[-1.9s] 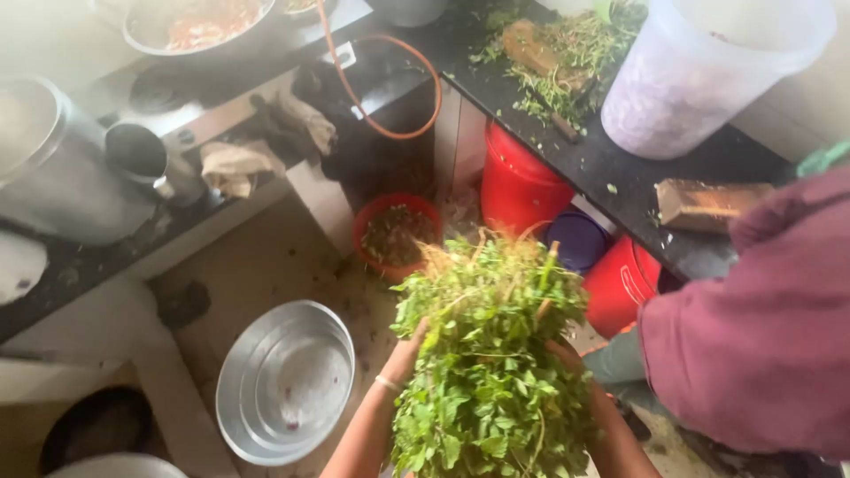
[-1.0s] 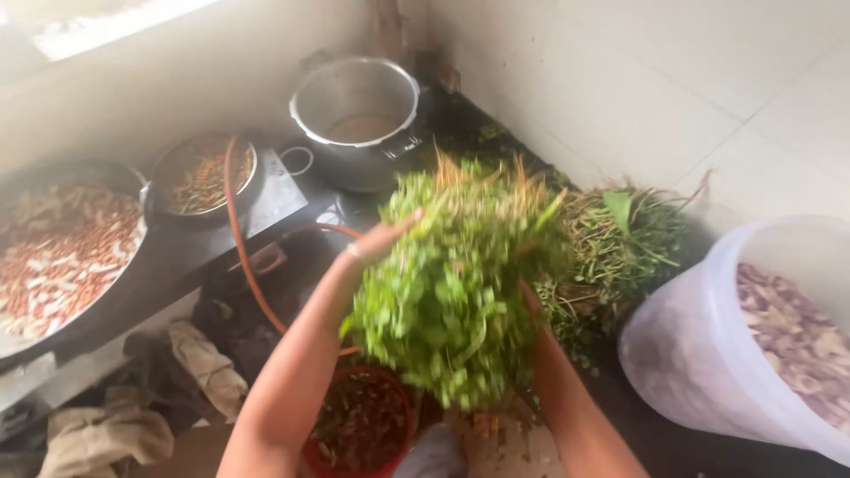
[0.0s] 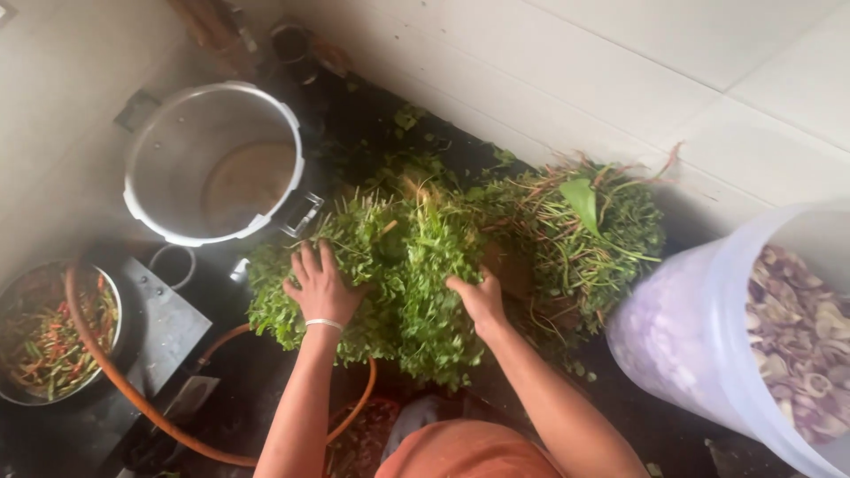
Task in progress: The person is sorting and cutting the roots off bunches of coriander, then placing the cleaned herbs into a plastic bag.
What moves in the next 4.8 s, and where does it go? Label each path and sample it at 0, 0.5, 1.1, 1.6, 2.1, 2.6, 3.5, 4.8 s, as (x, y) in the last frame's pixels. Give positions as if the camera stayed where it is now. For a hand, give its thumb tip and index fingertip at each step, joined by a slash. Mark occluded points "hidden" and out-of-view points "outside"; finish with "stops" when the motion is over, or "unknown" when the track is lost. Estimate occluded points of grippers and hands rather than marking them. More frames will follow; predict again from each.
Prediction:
large bundle of coriander: (372, 279) (338, 267) stops
dark-bladed knife: hidden hidden (526, 360) (552, 366) (523, 286) (527, 293) (539, 313) (575, 297)
small coriander bunch: (438, 285) (444, 273) (500, 252) (492, 248) (485, 251) (487, 253) (466, 279) (371, 125)
left hand: (375, 290)/(321, 240) (487, 312)/(467, 290) (475, 260)/(510, 212) (496, 284)/(504, 234) (489, 261)/(498, 240) (489, 261)/(499, 245) (476, 278)/(500, 265) (448, 252)/(414, 221)
right hand: (449, 283)/(471, 268) (478, 333)/(490, 309) (557, 405)/(562, 393) (554, 373)/(560, 366) (520, 292)/(529, 303) (514, 307)/(523, 308) (537, 322)/(542, 336) (556, 323)/(554, 335)

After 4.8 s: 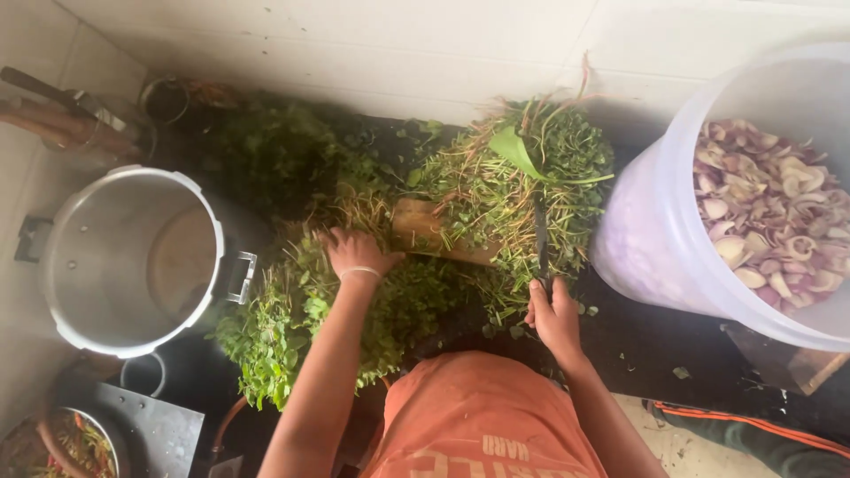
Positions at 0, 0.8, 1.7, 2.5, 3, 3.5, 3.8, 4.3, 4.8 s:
dark-bladed knife: (542, 250) (539, 251) (490, 271) (477, 256) (466, 246) (474, 253) (475, 267) (474, 257) (494, 241)
small coriander bunch: (392, 285) (410, 266) (402, 264) (428, 258) (423, 251) (426, 250) (425, 254) (420, 266) (412, 260)
left hand: (403, 255)/(358, 237) (454, 275)/(411, 259) (417, 271)/(384, 230) (437, 266)/(422, 231) (432, 257)/(419, 223) (430, 257)/(424, 225) (431, 258)/(426, 224) (422, 271)/(425, 235) (406, 269)/(412, 235)
right hand: (533, 283)/(535, 295) (530, 286)/(531, 295) (498, 295)/(506, 294) (476, 265)/(491, 266) (464, 255)/(479, 250) (466, 267)/(479, 267) (466, 285)/(479, 284) (488, 288)/(501, 292) (491, 273)/(501, 277)

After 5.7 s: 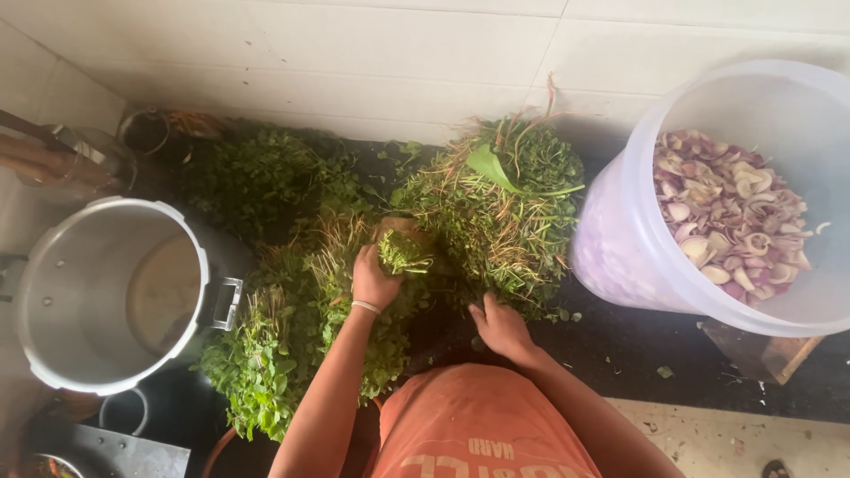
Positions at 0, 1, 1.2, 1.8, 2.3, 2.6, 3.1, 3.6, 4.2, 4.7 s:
dark-bladed knife: (471, 285) (439, 270) (436, 270) (462, 278) (465, 271) (465, 270) (470, 277) (494, 246) (455, 273) (463, 283)
small coriander bunch: (394, 272) (398, 274) (397, 273) (396, 270) (380, 260) (270, 181) stops
small coriander bunch: hidden hidden hidden hidden hidden (357, 310) (356, 296) (393, 278) stops
left hand: (402, 274)/(381, 249) (414, 255)/(379, 221) (418, 258)/(380, 218) (400, 263)/(373, 225) (385, 250)/(370, 211) (312, 194)/(250, 122) (370, 310)/(301, 275) (414, 295)/(402, 237) (427, 283)/(414, 250) (424, 274)/(418, 246)
right hand: (474, 307)/(487, 305) (436, 283)/(451, 277) (433, 285)/(446, 279) (468, 304)/(479, 302) (475, 304)/(489, 301) (474, 304)/(486, 311) (476, 312)/(488, 319) (484, 286)/(490, 290) (454, 279)/(467, 280) (459, 290)/(470, 287)

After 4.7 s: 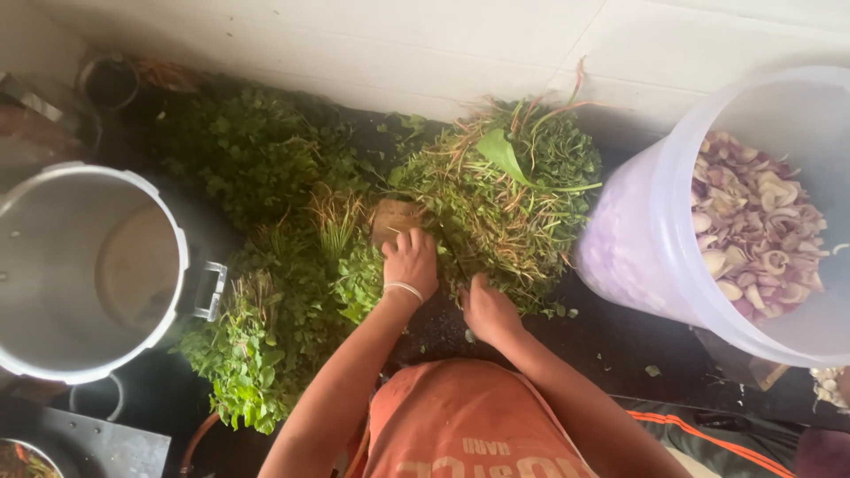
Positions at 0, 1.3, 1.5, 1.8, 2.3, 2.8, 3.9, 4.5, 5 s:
small coriander bunch: (394, 268) (393, 275) (393, 276) (394, 275) (396, 276) (397, 279) (391, 265) (338, 225) (220, 112)
small coriander bunch: (332, 236) (332, 236) (332, 236) (332, 236) (332, 236) (332, 236) (332, 236) (340, 248) (346, 258)
left hand: (425, 266)/(420, 235) (414, 280)/(416, 242) (421, 280)/(416, 240) (421, 276)/(412, 239) (420, 276)/(410, 240) (423, 269)/(403, 239) (413, 254)/(381, 230) (368, 213)/(320, 173) (366, 252)/(322, 235)
right hand: (460, 284)/(472, 280) (463, 300)/(475, 299) (463, 299)/(475, 298) (462, 296)/(473, 292) (472, 310)/(485, 304) (466, 308)/(476, 306) (453, 298)/(463, 296) (469, 315)/(482, 304) (468, 321)/(479, 325)

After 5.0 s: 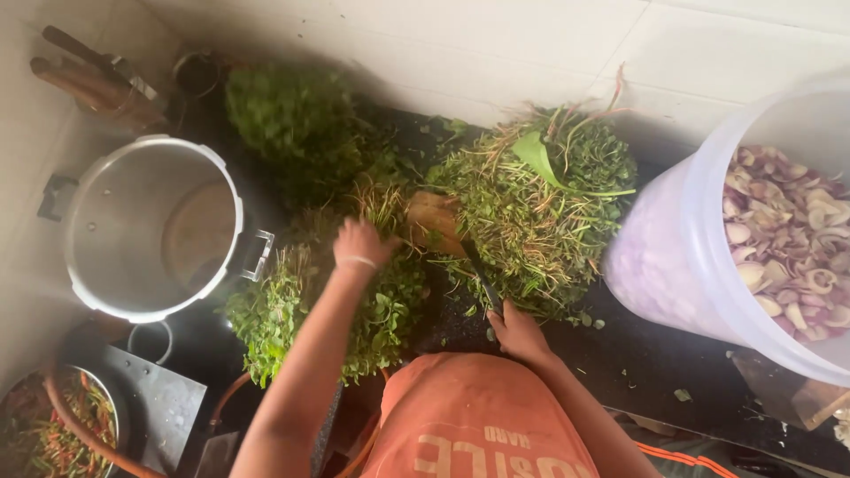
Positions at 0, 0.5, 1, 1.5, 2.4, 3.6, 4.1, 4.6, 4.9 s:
dark-bladed knife: (482, 276) (492, 278) (504, 249) (486, 258) (477, 258) (470, 266) (473, 282) (486, 267) (493, 242)
small coriander bunch: (379, 246) (390, 239) (437, 244) (431, 285) (415, 268) (406, 268) (403, 269) (412, 263) (401, 261)
left hand: (397, 237)/(359, 218) (412, 256)/(374, 232) (455, 265)/(430, 209) (452, 256)/(427, 230) (455, 265)/(427, 232) (455, 264)/(433, 225) (451, 268)/(432, 223) (420, 264)/(410, 222) (410, 257)/(399, 221)
right hand: (488, 314)/(499, 321) (495, 311)/(503, 318) (496, 285)/(503, 283) (488, 288)/(496, 285) (491, 277)/(489, 268) (467, 281)/(481, 281) (469, 293)/(483, 287) (484, 293)/(496, 291) (489, 277)/(502, 277)

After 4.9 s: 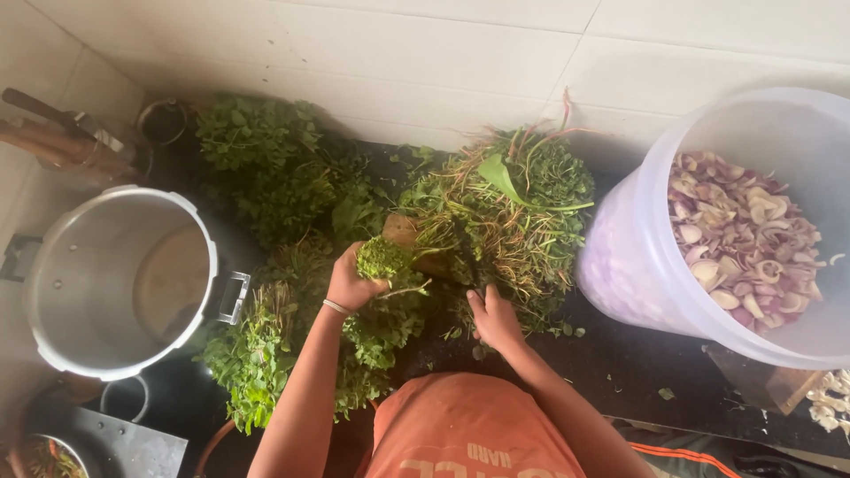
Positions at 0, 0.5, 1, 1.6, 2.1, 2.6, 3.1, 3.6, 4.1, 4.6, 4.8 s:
dark-bladed knife: (470, 259) (439, 285) (455, 292) (453, 298) (463, 292) (481, 272) (443, 264) (442, 257) (445, 281) (460, 293) (471, 263)
small coriander bunch: (382, 285) (386, 280) (326, 217) (272, 183) stops
small coriander bunch: hidden hidden hidden (283, 323) (358, 280) (381, 276) (391, 263) (392, 263) (392, 269) (399, 280) (389, 276)
left hand: (390, 281)/(376, 247) (398, 271)/(370, 246) (366, 204)/(322, 155) (335, 280)/(294, 268) (365, 286)/(354, 251) (380, 287)/(365, 258) (428, 275)/(396, 237) (419, 266)/(396, 231) (415, 263)/(403, 239) (400, 291)/(391, 253) (384, 287)/(371, 247)
right hand: (469, 294)/(482, 292) (444, 307)/(456, 302) (461, 321)/(476, 313) (463, 326)/(476, 323) (465, 324)/(476, 331) (476, 310)/(481, 318) (447, 283)/(460, 282) (464, 279)/(460, 265) (450, 294)/(461, 292) (460, 307)/(473, 304) (466, 282)/(470, 292)

